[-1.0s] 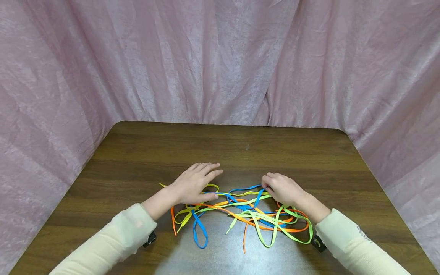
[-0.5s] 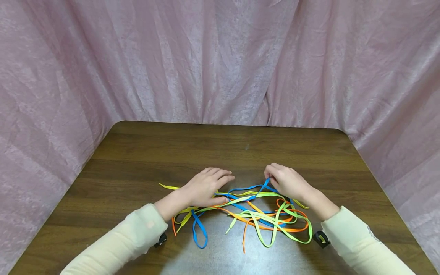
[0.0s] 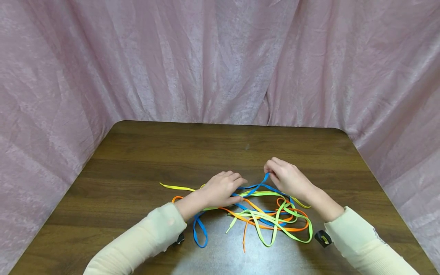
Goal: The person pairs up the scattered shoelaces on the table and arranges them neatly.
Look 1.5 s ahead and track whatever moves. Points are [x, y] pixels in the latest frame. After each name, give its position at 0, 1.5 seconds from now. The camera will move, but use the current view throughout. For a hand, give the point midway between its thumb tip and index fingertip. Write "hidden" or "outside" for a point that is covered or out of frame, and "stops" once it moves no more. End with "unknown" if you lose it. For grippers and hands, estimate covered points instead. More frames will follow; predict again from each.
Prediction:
blue shoelace: [201, 214] [230, 190]
left hand: [242, 191] [228, 192]
right hand: [265, 173] [282, 169]

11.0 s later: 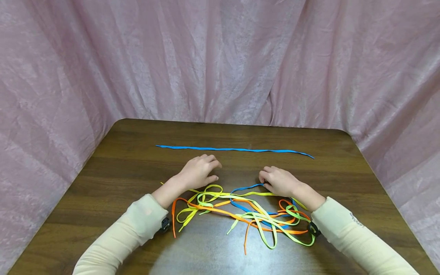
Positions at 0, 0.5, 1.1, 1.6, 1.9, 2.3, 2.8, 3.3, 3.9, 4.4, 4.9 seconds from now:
blue shoelace: [263, 184] [260, 179] [261, 177] [262, 180] [262, 183] [261, 183] [255, 178] [248, 175] [242, 171] [238, 169] [234, 168]
left hand: [218, 173] [228, 179] [235, 191] [232, 187] [227, 185] [215, 181] [197, 174] [181, 171] [165, 168] [156, 165] [148, 163]
right hand: [262, 184] [261, 179] [261, 176] [261, 181] [263, 183] [268, 186] [277, 182] [284, 180] [293, 176] [301, 175] [310, 174]

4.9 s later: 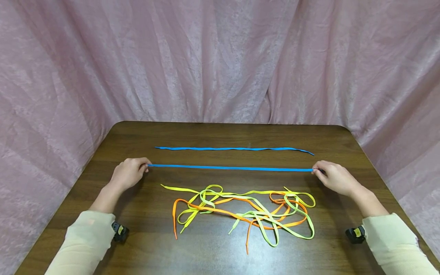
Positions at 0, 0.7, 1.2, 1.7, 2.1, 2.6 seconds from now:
blue shoelace: [234, 168] [232, 169] [233, 168] [234, 160] [234, 155] [234, 150]
left hand: [147, 165] [143, 167] [145, 165] [149, 157] [151, 153] [152, 148]
right hand: [310, 172] [315, 171] [317, 167] [316, 161] [315, 157] [313, 152]

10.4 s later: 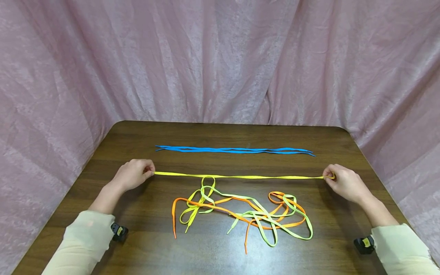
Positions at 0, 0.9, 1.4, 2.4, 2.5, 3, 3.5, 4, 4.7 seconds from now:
yellow shoelace: [241, 177] [237, 171] [236, 168] [234, 160] stops
left hand: [152, 172] [144, 168] [144, 165] [149, 156] [149, 156] [150, 156] [150, 157] [152, 157] [154, 159]
right hand: [323, 178] [325, 173] [323, 169] [316, 162] [315, 162] [313, 162] [310, 162] [310, 163] [302, 164]

